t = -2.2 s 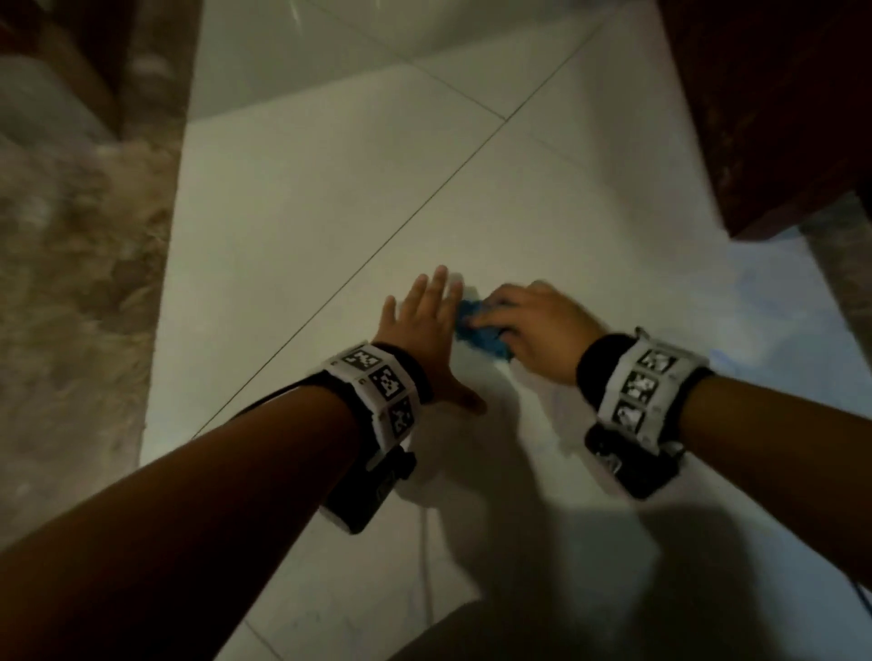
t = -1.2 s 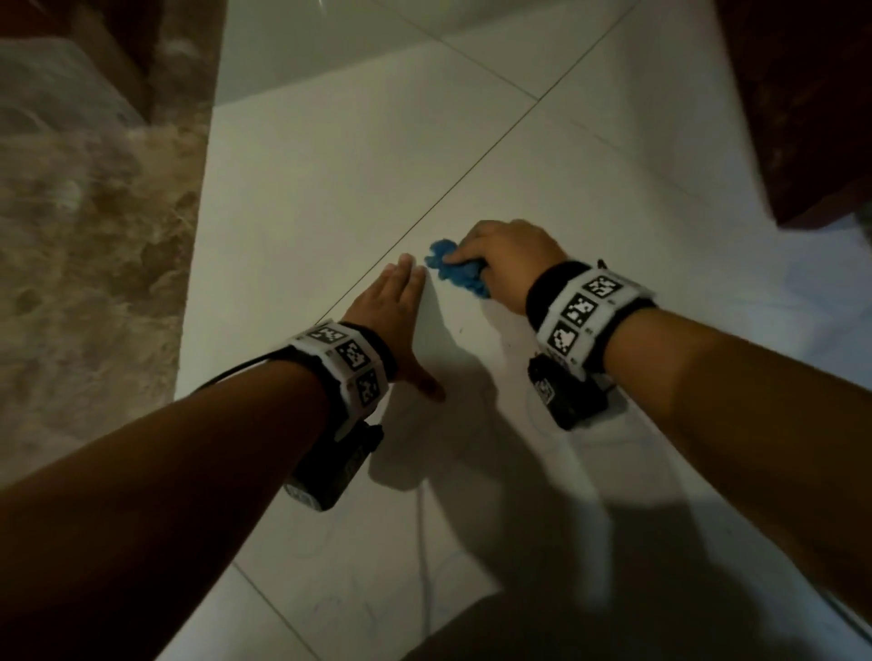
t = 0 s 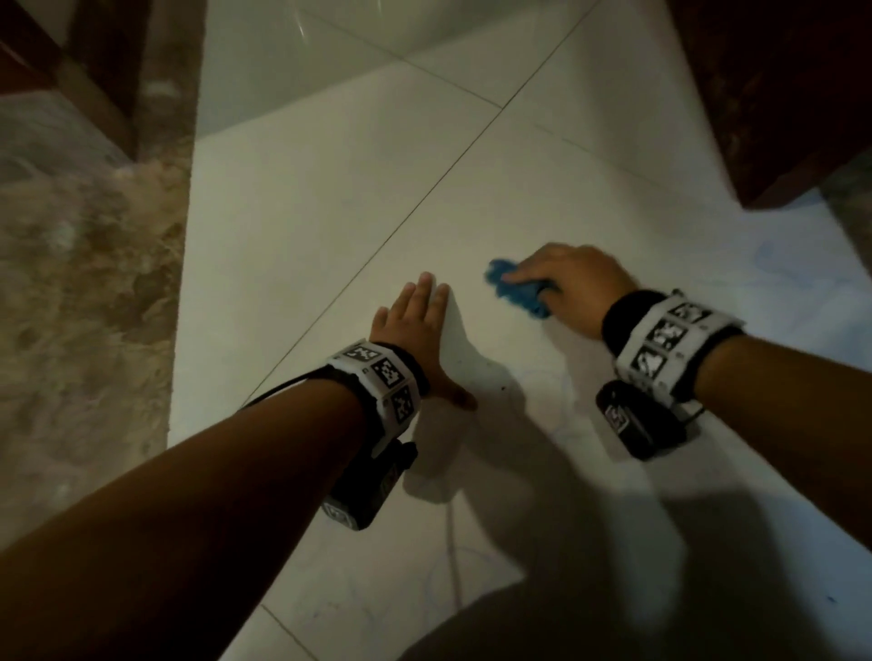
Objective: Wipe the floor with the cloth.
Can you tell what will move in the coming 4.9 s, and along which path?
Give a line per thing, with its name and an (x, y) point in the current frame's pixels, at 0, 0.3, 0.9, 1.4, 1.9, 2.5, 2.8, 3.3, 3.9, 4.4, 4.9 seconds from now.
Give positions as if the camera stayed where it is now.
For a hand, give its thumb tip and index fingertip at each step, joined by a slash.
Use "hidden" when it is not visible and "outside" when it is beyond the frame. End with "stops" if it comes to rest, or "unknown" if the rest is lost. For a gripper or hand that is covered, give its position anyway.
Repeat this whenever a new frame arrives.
blue cloth: (519, 288) (488, 347) (558, 267) (551, 289) (532, 297) (512, 285) (511, 290) (486, 294) (493, 279) (492, 273) (514, 296)
left hand: (474, 403)/(442, 279) (473, 404)/(441, 279) (473, 403)/(441, 278) (470, 404)/(441, 279) (471, 403)/(440, 280) (487, 288)/(476, 249) (489, 277)/(478, 269) (465, 280)/(454, 278) (496, 258)/(455, 264) (466, 286)/(432, 256) (492, 274)/(489, 277)
right hand: (541, 285)/(508, 270) (510, 344)/(473, 328) (572, 276)/(551, 251) (569, 297)/(541, 277) (549, 307)/(521, 284) (526, 267)/(523, 260) (534, 275)/(519, 258) (522, 321)/(506, 250) (530, 263)/(528, 252) (523, 265)/(532, 247) (532, 240)/(542, 217)

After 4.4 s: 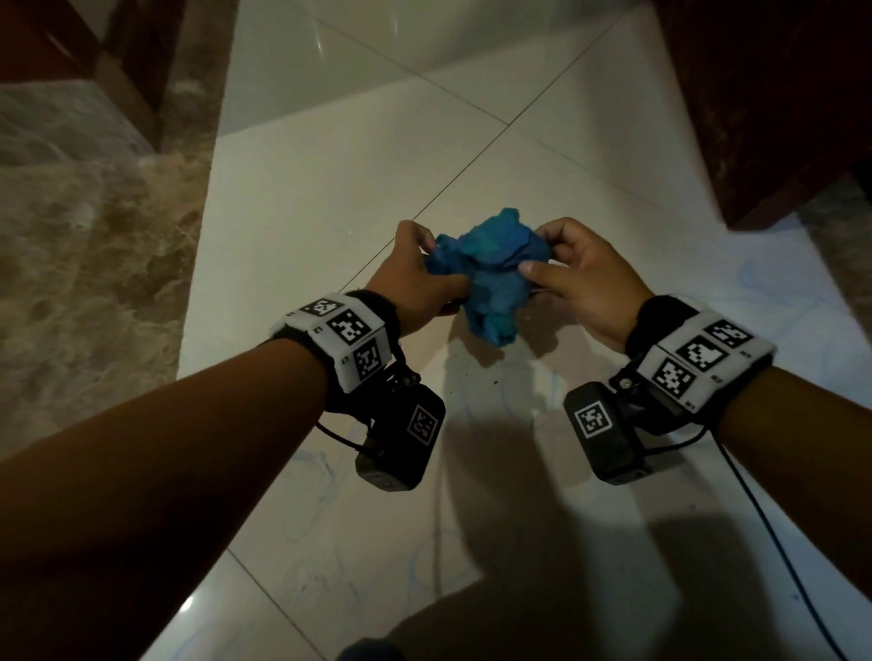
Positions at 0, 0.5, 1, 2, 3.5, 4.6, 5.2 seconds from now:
blue cloth: (490, 270) (511, 292) (501, 279) (506, 278) (484, 284) (490, 322) (499, 281)
left hand: (466, 281)/(436, 250) (491, 271)/(488, 271) (481, 279)/(455, 238) (470, 283)/(466, 240) (487, 309)/(476, 254) (452, 349)/(442, 283) (462, 381)/(437, 275)
right hand: (520, 264)/(529, 247) (529, 241)/(539, 221) (526, 293)/(527, 228) (518, 272)/(534, 228) (497, 308)/(488, 237) (491, 343)/(487, 308) (506, 294)/(495, 268)

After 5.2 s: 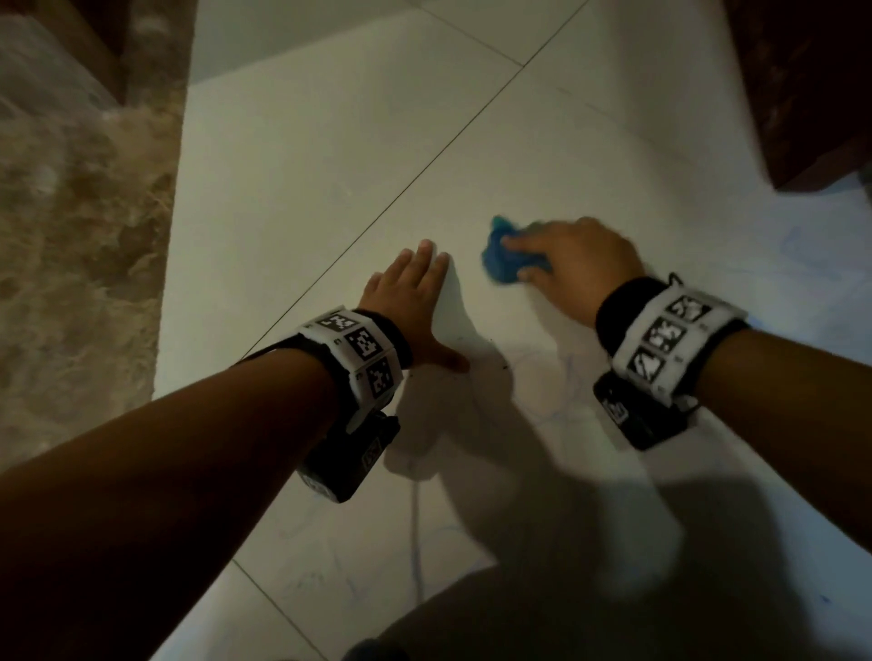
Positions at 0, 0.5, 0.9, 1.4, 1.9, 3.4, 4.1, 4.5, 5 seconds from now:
blue cloth: (510, 253) (539, 241) (543, 261) (566, 268) (604, 256) (570, 288) (579, 301) (616, 285) (623, 268)
left hand: (467, 366)/(440, 246) (467, 367)/(442, 247) (467, 364)/(442, 246) (524, 374)/(502, 240) (514, 393)/(503, 261) (514, 392)/(503, 258) (543, 379)/(523, 248) (581, 367)/(565, 234) (575, 368)/(564, 234)
right hand: (517, 269)/(505, 238) (530, 256)/(529, 230) (532, 286)/(532, 256) (574, 293)/(558, 264) (600, 280)/(593, 251) (574, 316)/(557, 284) (580, 328)/(557, 300) (617, 315)/(597, 281) (616, 299)/(607, 268)

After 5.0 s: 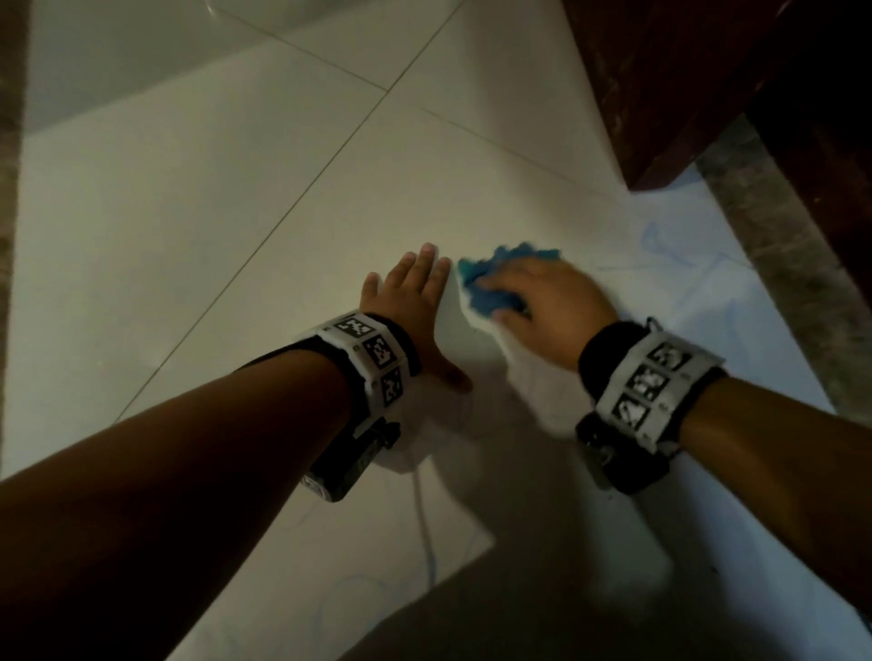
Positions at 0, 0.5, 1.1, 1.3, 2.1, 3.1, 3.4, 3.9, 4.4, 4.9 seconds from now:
blue cloth: (500, 279) (557, 247) (508, 294) (561, 261) (587, 249) (589, 259) (560, 267) (537, 290) (566, 276) (605, 260)
left hand: (468, 385)/(443, 253) (466, 386)/(443, 252) (468, 385)/(443, 250) (469, 385)/(445, 251) (532, 359)/(512, 231) stops
right hand: (498, 311)/(487, 281) (560, 271)/(545, 243) (500, 316)/(490, 293) (551, 276)/(552, 247) (582, 265)/(575, 234) (596, 273)/(580, 248) (568, 286)/(553, 259) (550, 307)/(526, 281) (573, 289)/(551, 265) (607, 273)/(593, 247)

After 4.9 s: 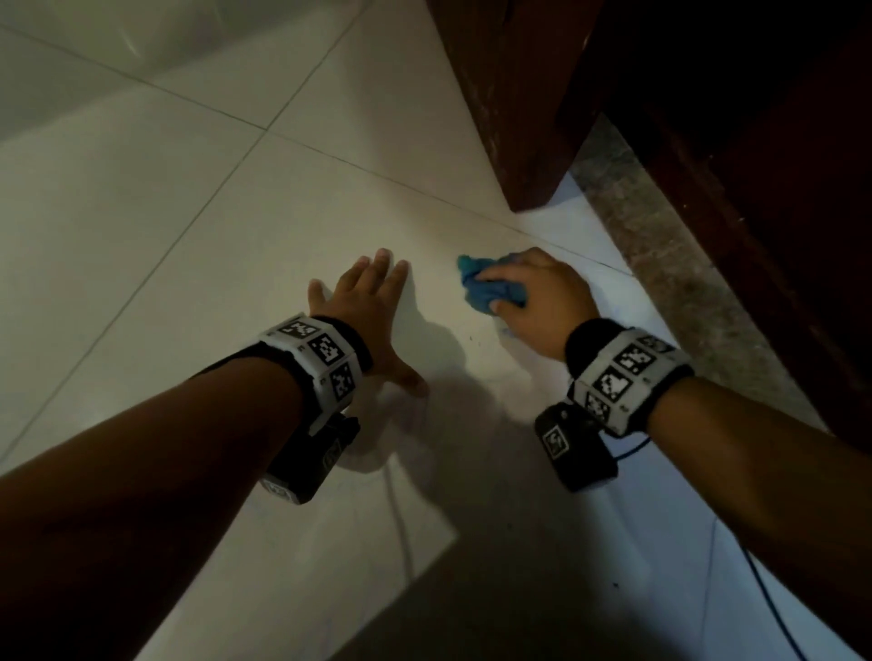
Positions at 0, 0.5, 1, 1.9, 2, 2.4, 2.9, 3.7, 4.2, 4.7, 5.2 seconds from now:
blue cloth: (492, 282) (488, 289) (497, 289) (503, 282) (571, 251) (512, 262) (528, 257) (451, 322) (475, 309) (555, 289) (610, 276)
left hand: (426, 390)/(401, 259) (426, 392)/(401, 260) (426, 391)/(401, 261) (426, 392)/(399, 263) (427, 393)/(400, 263) (427, 391)/(399, 263) (427, 393)/(398, 267) (424, 417)/(395, 283) stops
right hand: (494, 295)/(480, 270) (497, 302)/(481, 274) (503, 298)/(487, 274) (511, 286)/(496, 259) (570, 263)/(562, 234) (514, 276)/(503, 252) (526, 270)/(506, 250) (466, 336)/(441, 316) (494, 313)/(470, 290) (560, 302)/(538, 278) (605, 286)/(580, 270)

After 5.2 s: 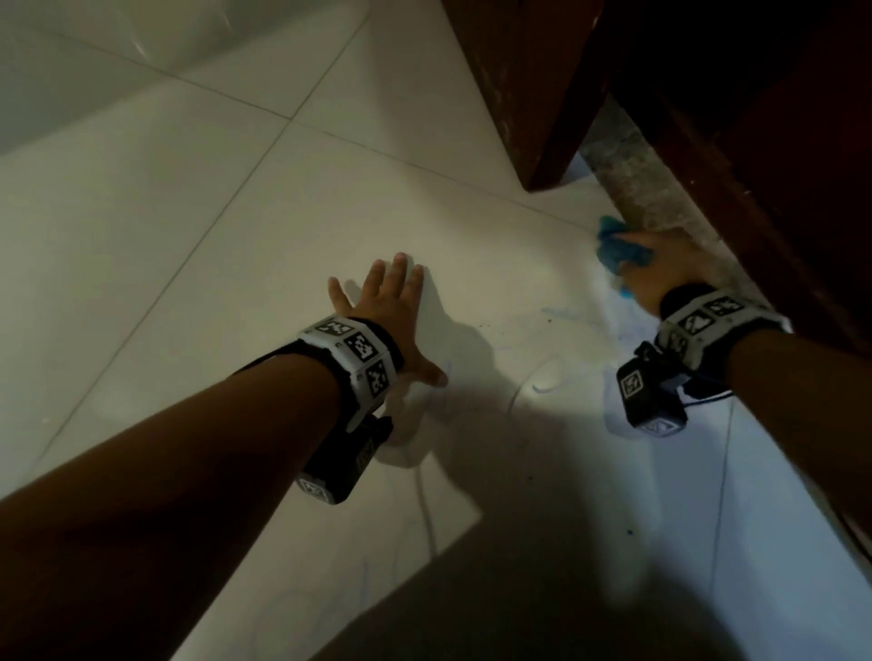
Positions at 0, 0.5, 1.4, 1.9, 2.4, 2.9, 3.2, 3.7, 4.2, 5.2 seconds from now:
blue cloth: (620, 249) (520, 252) (418, 316) (399, 310) (371, 326) (210, 363) (125, 390) (71, 414) (17, 437) outside
left hand: (447, 383)/(415, 263) (398, 406)/(368, 282) (395, 396)/(362, 286) (372, 425)/(332, 303) (348, 390)/(298, 281) (151, 531)/(29, 432) (73, 635)/outside outside outside outside
right hand: (615, 260)/(591, 244) (525, 260)/(511, 233) (414, 328)/(407, 300) (387, 325)/(386, 298) (364, 336)/(356, 311) (216, 379)/(199, 359) (134, 399)/(119, 373) (84, 438)/(67, 404) (19, 466)/(12, 431) outside

